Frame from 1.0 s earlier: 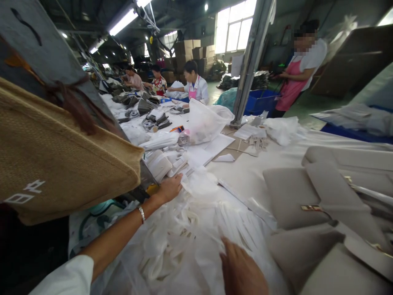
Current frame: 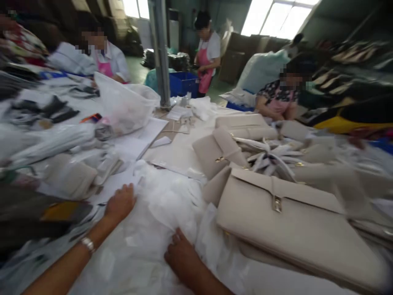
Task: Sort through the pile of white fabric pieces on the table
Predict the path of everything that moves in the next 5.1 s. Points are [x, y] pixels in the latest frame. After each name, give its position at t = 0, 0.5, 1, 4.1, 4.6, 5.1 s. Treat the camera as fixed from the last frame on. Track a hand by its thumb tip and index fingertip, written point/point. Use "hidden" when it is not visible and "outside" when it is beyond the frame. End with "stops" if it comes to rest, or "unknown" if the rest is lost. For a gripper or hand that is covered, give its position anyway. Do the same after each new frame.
pile of white fabric pieces: [154, 234] [139, 276] [136, 264] hidden [122, 267] [108, 278]
right hand: [164, 262]/[166, 261] [205, 265]/[204, 252] [191, 256]/[203, 257] unknown

